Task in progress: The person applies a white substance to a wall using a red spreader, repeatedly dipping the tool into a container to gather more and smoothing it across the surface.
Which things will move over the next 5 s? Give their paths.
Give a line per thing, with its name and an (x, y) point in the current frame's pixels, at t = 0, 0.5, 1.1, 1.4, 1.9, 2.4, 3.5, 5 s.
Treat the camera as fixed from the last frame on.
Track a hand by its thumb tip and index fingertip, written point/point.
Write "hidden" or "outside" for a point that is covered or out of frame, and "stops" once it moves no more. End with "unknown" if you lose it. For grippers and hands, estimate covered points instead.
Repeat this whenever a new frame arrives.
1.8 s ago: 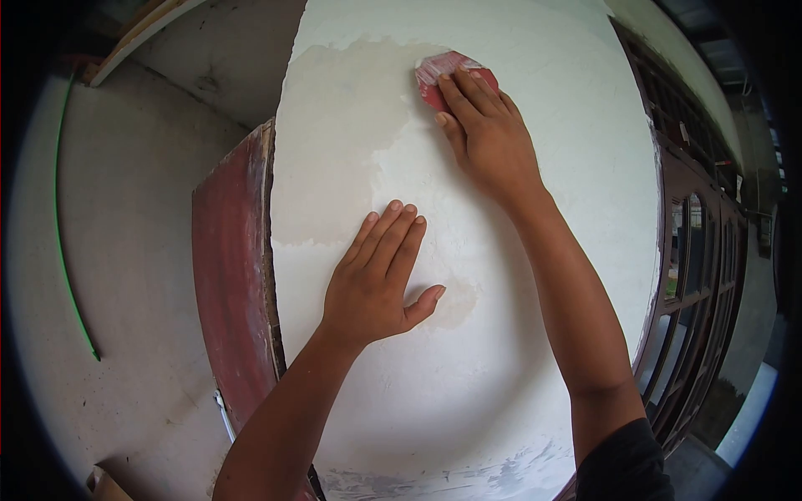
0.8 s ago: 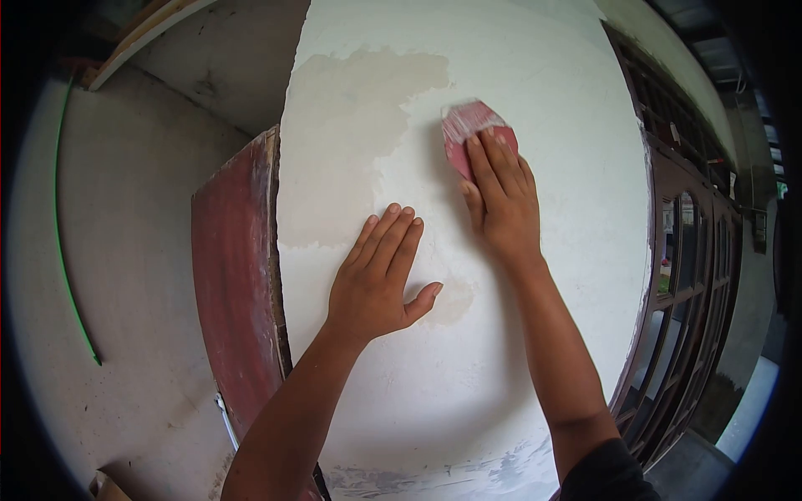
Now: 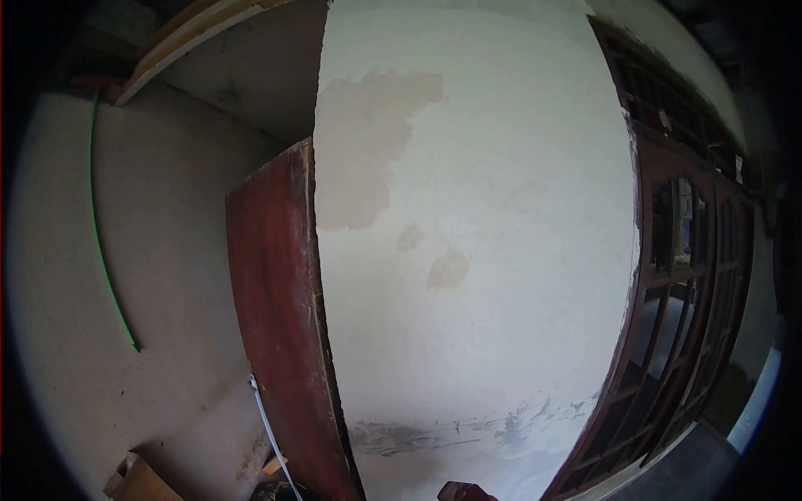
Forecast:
red plastic spreader: (465, 492) outside outside outside outside outside outside outside
left hand: outside/(331, 495) outside outside outside outside outside unknown
right hand: outside/(468, 498) outside outside outside outside outside outside outside

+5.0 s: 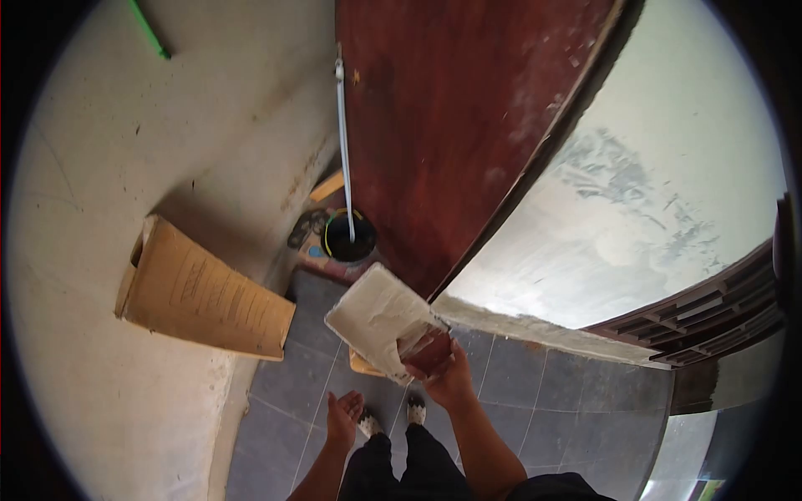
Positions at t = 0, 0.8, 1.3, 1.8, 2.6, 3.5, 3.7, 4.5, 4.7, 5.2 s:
red plastic spreader: (425, 351) (753, 155) hidden hidden hidden hidden hidden hidden hidden hidden
left hand: (325, 392)/(355, 392) (757, 147)/(723, 74) unknown
right hand: (454, 340)/(427, 331) (769, 185)/(753, 144) unknown

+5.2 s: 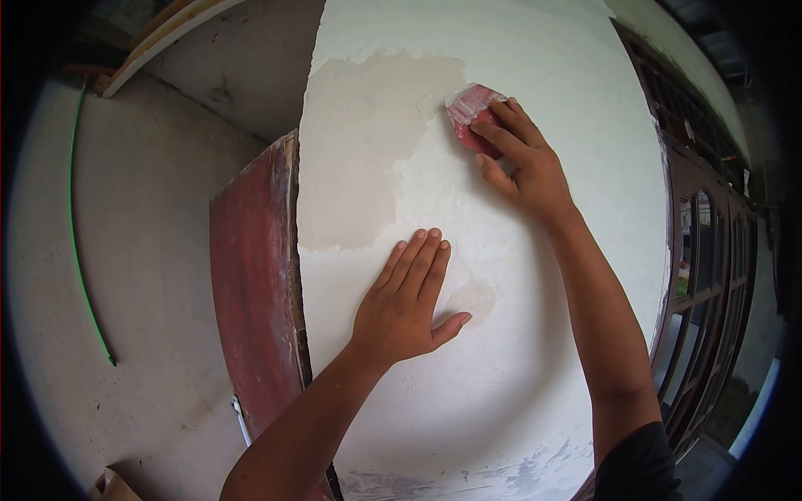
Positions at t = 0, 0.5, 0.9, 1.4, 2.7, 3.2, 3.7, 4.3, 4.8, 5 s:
red plastic spreader: (477, 118) (468, 125) (456, 129) (465, 128) (485, 118) (473, 100) (476, 109) (442, 111) (435, 110) (457, 138)
right hand: (482, 160)/(476, 126) (475, 167)/(468, 135) (463, 168)/(454, 137) (473, 168)/(462, 137) (488, 157)/(479, 126) (479, 140)/(474, 106) (482, 150)/(476, 117) (449, 147)/(441, 117) (444, 148)/(435, 118) (467, 178)/(453, 144)

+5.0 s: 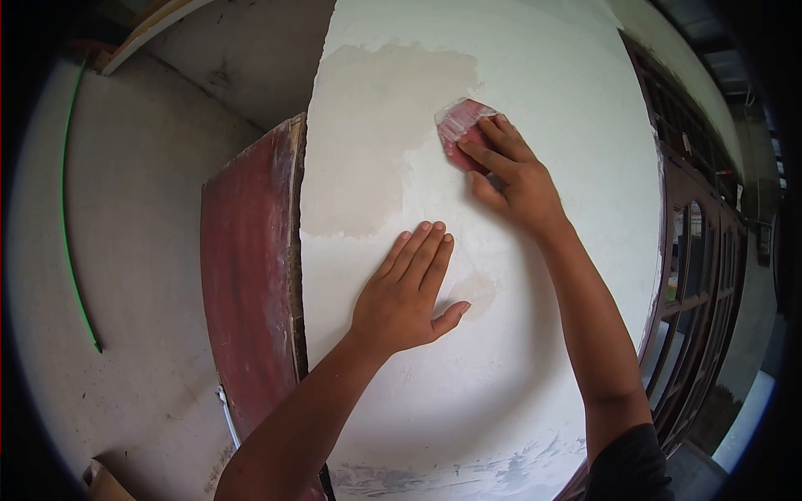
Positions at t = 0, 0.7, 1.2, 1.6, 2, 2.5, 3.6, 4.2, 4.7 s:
red plastic spreader: (467, 133) (492, 117) (465, 123) (452, 110) (483, 93) (497, 101) (458, 117) (458, 104) (452, 104)
right hand: (474, 172)/(463, 138) (490, 156)/(484, 123) (472, 161)/(460, 129) (462, 151)/(450, 121) (488, 134)/(480, 103) (499, 139)/(496, 109) (467, 152)/(459, 124) (461, 144)/(456, 115) (461, 146)/(455, 115)

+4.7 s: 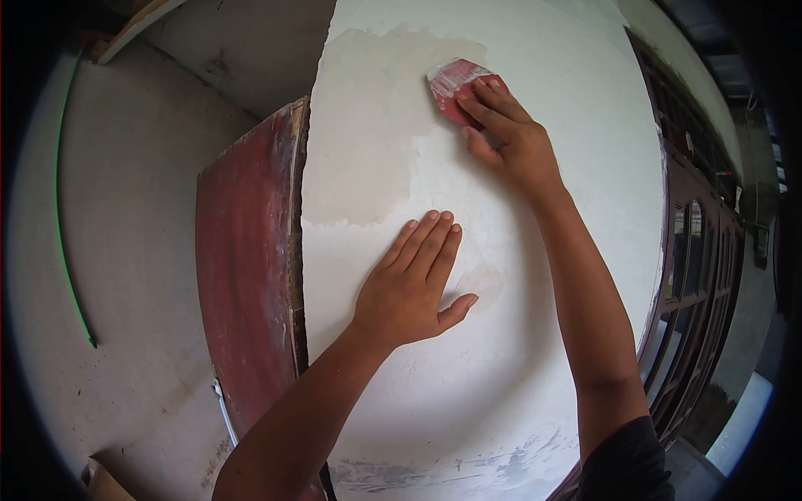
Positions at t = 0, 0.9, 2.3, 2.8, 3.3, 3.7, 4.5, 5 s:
red plastic spreader: (462, 91) (498, 124) hidden hidden outside outside outside outside
right hand: (470, 134)/(464, 103) (504, 166)/(496, 130) unknown

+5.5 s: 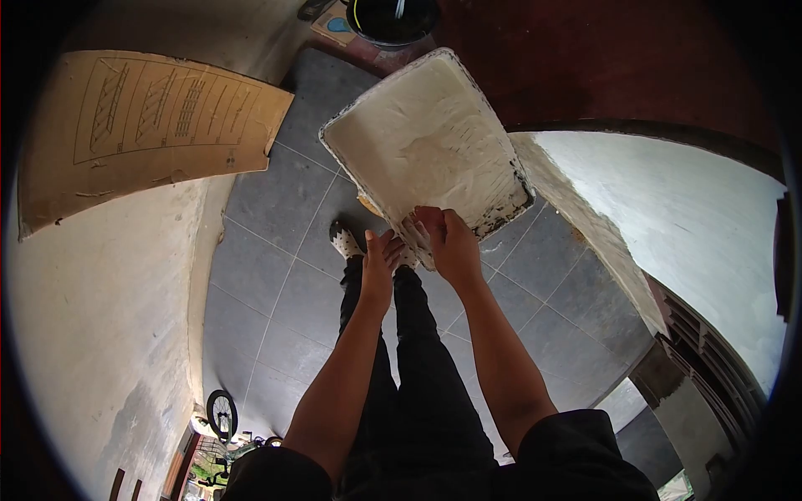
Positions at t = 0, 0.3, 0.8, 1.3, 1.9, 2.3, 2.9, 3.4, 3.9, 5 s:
red plastic spreader: (424, 224) (437, 212) (442, 216) (420, 227) (413, 213) (403, 206) (434, 224) (433, 230) (455, 228) (421, 227)
left hand: (365, 230)/(392, 230) (362, 229)/(392, 230) (359, 228)/(392, 230) (353, 229)/(391, 230) (348, 231)/(391, 230) stops
right hand: (435, 225)/(439, 222) (450, 213)/(453, 208) (452, 224)/(453, 215) (433, 234)/(434, 225) (426, 220)/(427, 208) (420, 213)/(421, 202) (445, 236)/(446, 227) (444, 242)/(443, 233) (466, 233)/(464, 225) (431, 241)/(431, 229)

